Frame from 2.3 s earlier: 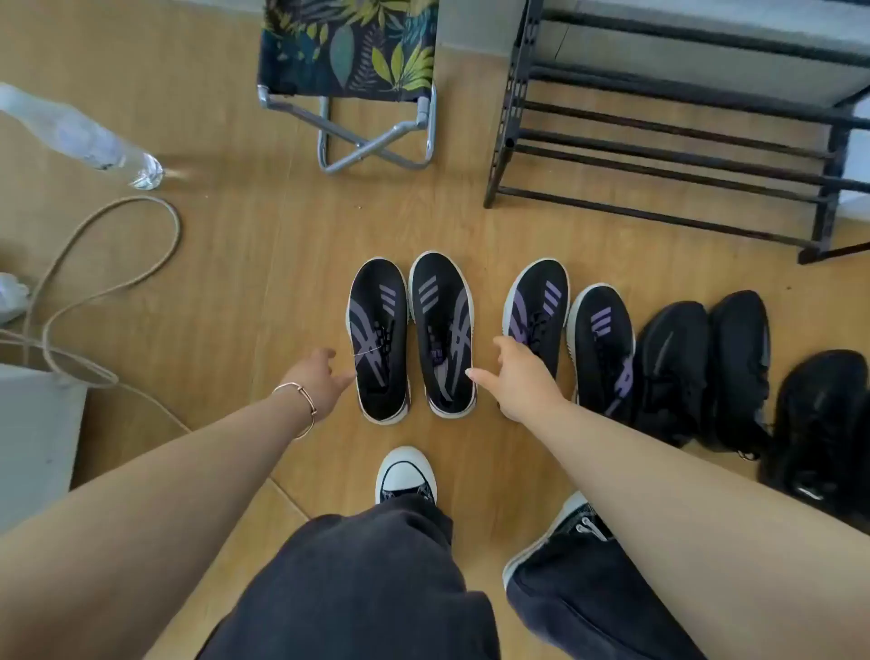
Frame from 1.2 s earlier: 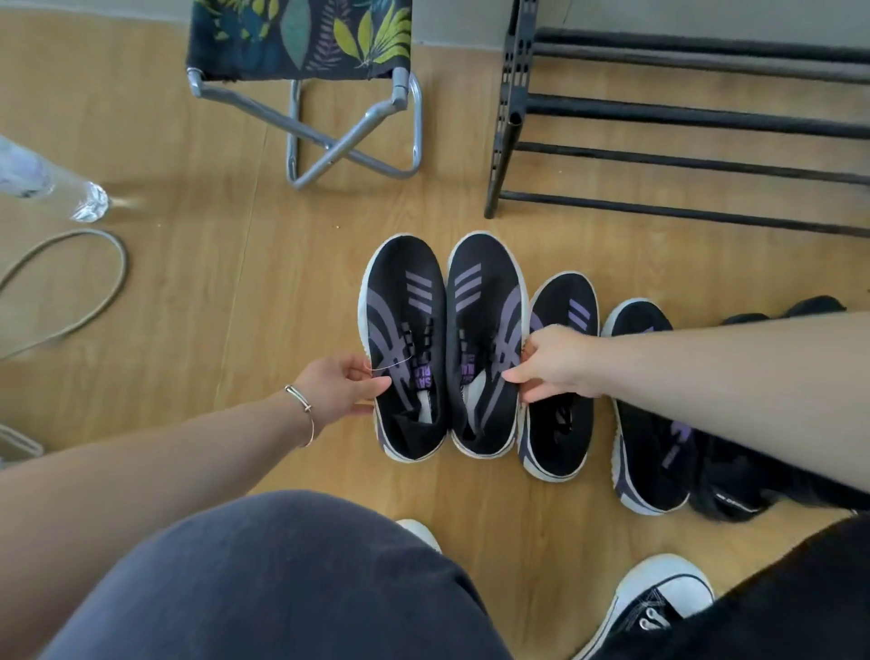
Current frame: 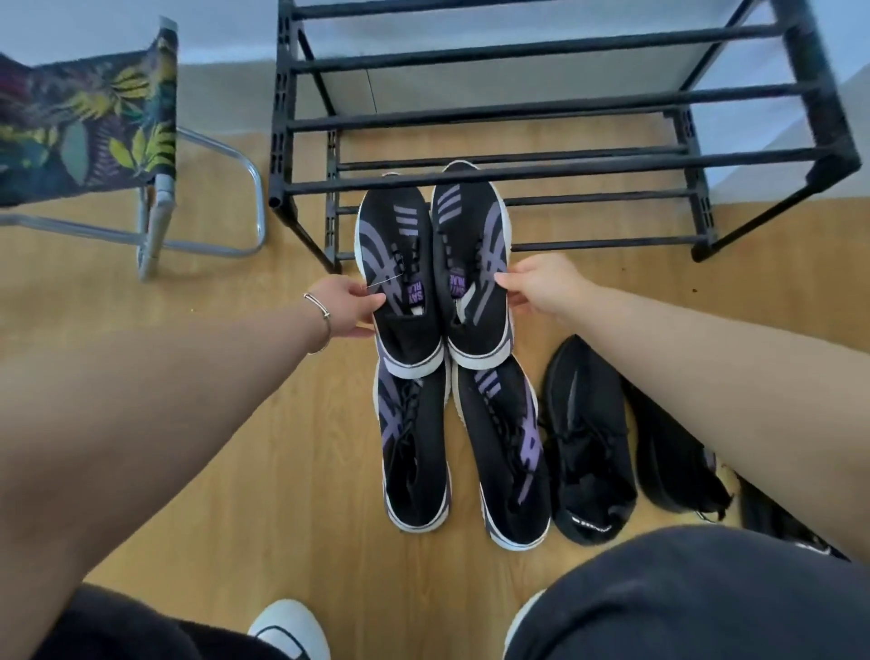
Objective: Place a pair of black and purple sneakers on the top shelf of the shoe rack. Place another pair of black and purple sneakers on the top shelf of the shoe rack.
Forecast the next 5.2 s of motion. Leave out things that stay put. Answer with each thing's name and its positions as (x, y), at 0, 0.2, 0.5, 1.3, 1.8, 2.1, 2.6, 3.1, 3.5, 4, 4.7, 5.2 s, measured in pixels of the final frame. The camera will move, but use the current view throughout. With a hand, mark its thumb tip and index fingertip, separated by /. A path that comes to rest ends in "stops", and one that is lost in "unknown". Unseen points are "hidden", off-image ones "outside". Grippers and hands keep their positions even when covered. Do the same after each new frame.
black and purple sneaker: (400, 279) (401, 283) (400, 281) (380, 204) (375, 201) (369, 197) (367, 194) stops
black and purple sneaker: (472, 268) (474, 272) (475, 272) (457, 192) (445, 191) (442, 189) stops
black and purple sneaker: (413, 438) (413, 438) (413, 438) (413, 438) (413, 438) (413, 438) (413, 438) (413, 438) (413, 438) (411, 425) (403, 378) (403, 375)
black and purple sneaker: (503, 446) (503, 446) (503, 446) (503, 446) (503, 446) (503, 446) (503, 446) (503, 446) (503, 446) (499, 439) (482, 394) (485, 390)
left hand: (381, 296)/(381, 302) (383, 299)/(384, 301) (388, 331)/(378, 329) (368, 262)/(360, 255) (370, 261)/(353, 252) (357, 254)/(347, 264) (362, 263)/(346, 255) (384, 345)/(381, 291) (399, 425)/(381, 379) (394, 433)/(375, 412) (379, 390)/(365, 360) (393, 408)/(375, 393)
right hand: (494, 278)/(501, 283) (498, 281)/(497, 281) (493, 319)/(516, 302) (478, 248)/(490, 244) (459, 256)/(473, 257) (462, 253)/(471, 250) (466, 248)/(479, 232) (501, 358)/(492, 307) (531, 442)/(532, 385) (519, 448)/(539, 428) (510, 391)/(529, 404) (504, 405)/(518, 376)

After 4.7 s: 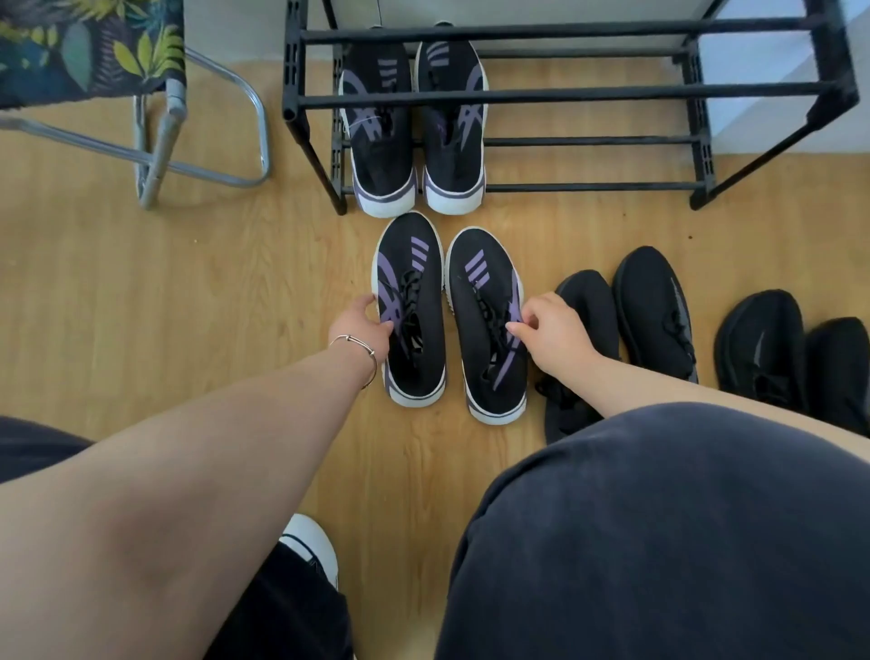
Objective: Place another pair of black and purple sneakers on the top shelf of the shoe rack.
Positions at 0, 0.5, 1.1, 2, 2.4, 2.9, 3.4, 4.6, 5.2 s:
black and purple sneaker: (409, 309) (410, 307) (423, 310) (412, 237) (381, 86) (357, 29) (360, 40) outside (344, 26)
black and purple sneaker: (487, 324) (489, 323) (499, 332) (523, 266) (501, 124) (468, 58) (467, 48) outside outside
left hand: (386, 321)/(371, 294) (399, 339)/(380, 326) (409, 369)/(400, 350) (391, 327)/(383, 298) (351, 177)/(347, 150) (334, 77)/(330, 73) (353, 103)/(322, 117) (327, 58)/(311, 57) (321, 46)/outside
right hand: (513, 323)/(531, 334) (506, 337)/(520, 312) (515, 383)/(522, 356) (558, 334)/(552, 299) (532, 187)/(529, 158) (505, 77)/(497, 70) (480, 130)/(495, 84) (479, 48)/(499, 48) (471, 47)/(508, 6)

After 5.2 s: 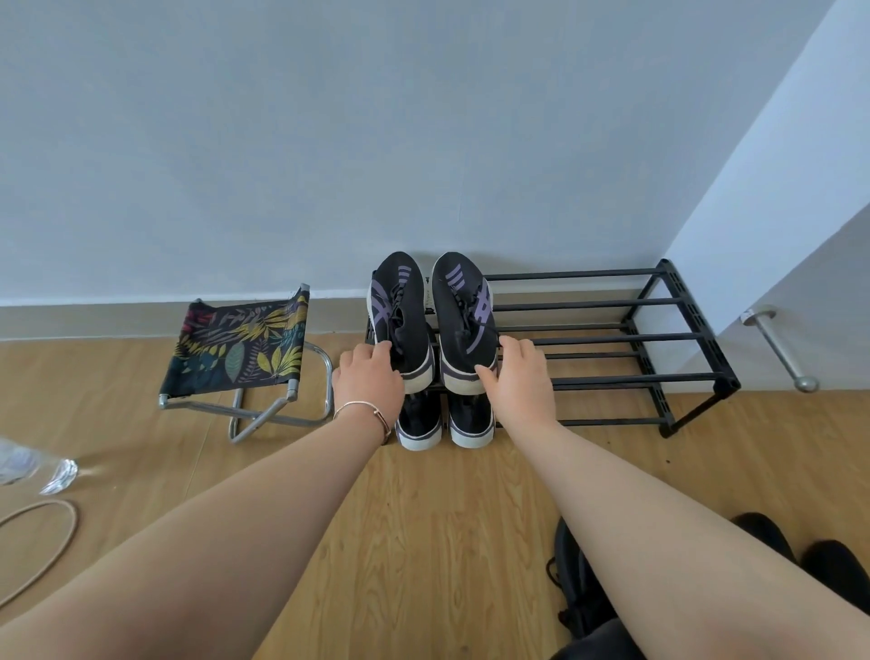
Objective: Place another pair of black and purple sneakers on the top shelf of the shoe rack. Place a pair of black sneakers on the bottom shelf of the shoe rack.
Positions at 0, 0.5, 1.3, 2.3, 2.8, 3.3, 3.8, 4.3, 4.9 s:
black knit sneaker: (578, 582) (578, 582) (578, 582) (593, 595) (588, 580) (589, 551) (608, 527) (588, 485) (562, 434)
black knit sneaker: (661, 573) (661, 573) (661, 573) (653, 566) (650, 567) (650, 573) (685, 549) (664, 496) (620, 437)
left hand: (391, 368)/(384, 341) (508, 371)/(494, 319) (612, 503)/(594, 468) (587, 588)/(559, 580) (576, 572)/(562, 565) (580, 583)/(566, 556) (596, 549)/(581, 527) (576, 512)/(561, 489) (555, 450)/(544, 439)
right hand: (480, 367)/(500, 343) (635, 410)/(646, 364) (725, 571)/(752, 545) (693, 604)/(691, 579) (673, 598)/(675, 593) (672, 617)/(680, 594) (713, 591)/(716, 564) (692, 534)/(694, 510) (639, 457)/(641, 437)

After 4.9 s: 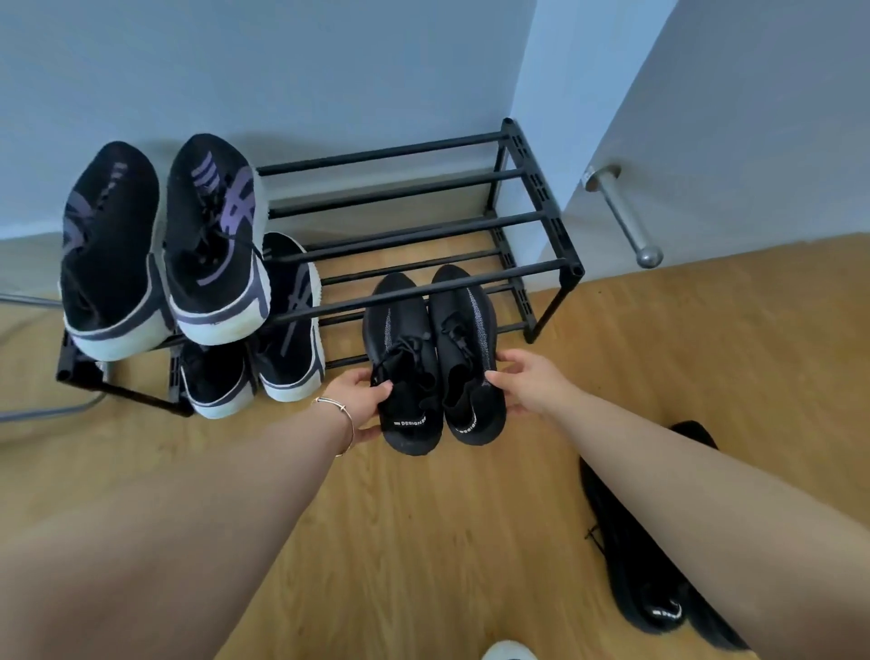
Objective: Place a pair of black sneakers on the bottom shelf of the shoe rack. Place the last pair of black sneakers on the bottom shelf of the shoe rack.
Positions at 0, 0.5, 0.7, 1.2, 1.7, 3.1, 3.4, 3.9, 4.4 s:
black knit sneaker: (402, 363) (405, 345) (406, 343) (406, 345) (398, 308) (391, 282) stops
black knit sneaker: (468, 355) (469, 338) (468, 337) (467, 338) (458, 298) (451, 276) stops
left hand: (391, 386)/(384, 373) (390, 374)/(379, 366) (398, 391)/(378, 378) (410, 404)/(390, 407) (397, 357)/(387, 362) (404, 337)/(376, 320) (417, 377)/(398, 333) (528, 435)/(513, 379) (596, 471)/(574, 412)
right hand: (487, 375)/(495, 350) (493, 365)/(496, 345) (496, 382)/(502, 366) (492, 392)/(500, 390) (487, 334)/(492, 339) (482, 339)/(495, 325) (492, 377)/(502, 342) (605, 482)/(631, 439) (715, 521)/(756, 491)

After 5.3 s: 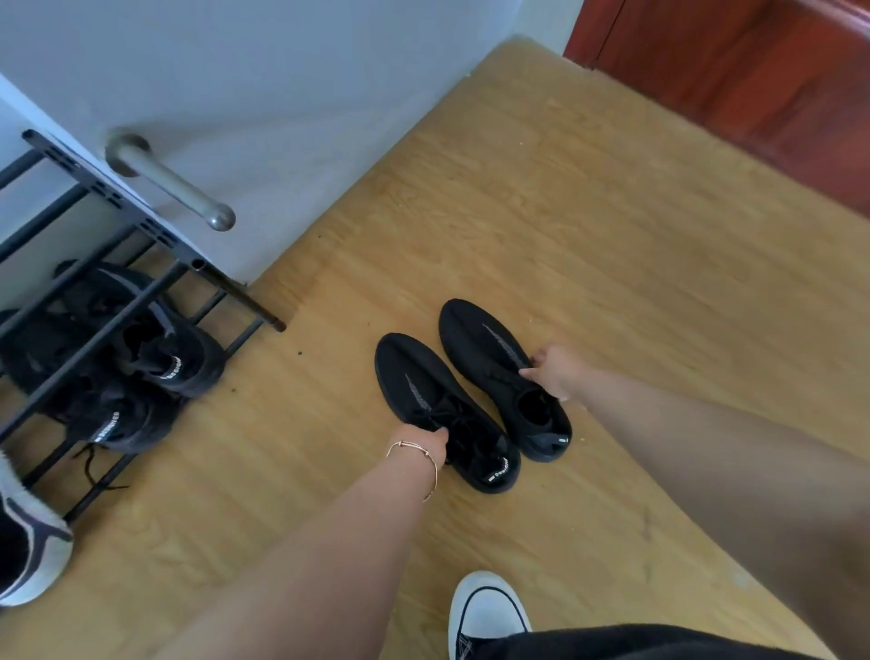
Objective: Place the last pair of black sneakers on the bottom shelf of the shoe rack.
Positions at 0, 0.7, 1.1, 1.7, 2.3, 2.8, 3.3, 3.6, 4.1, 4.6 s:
black knit sneaker: (444, 411) (417, 420) (341, 435) (64, 456) outside outside outside outside outside outside
black knit sneaker: (503, 378) (488, 404) (434, 405) (238, 347) (119, 299) (116, 303) (91, 303) (79, 294) (35, 267) (42, 266)
left hand: (448, 428)/(434, 438) (406, 450)/(387, 431) (318, 477)/(301, 451) (22, 528)/(19, 497) outside outside (6, 500)/outside outside outside outside
right hand: (520, 368)/(537, 368) (512, 414)/(517, 414) (456, 435)/(460, 430) (185, 377)/(208, 379) (17, 286)/(72, 294) (44, 280)/(82, 270) (115, 389)/(148, 338) (99, 373)/(126, 324) (50, 347)/(82, 308) (51, 338)/(94, 307)

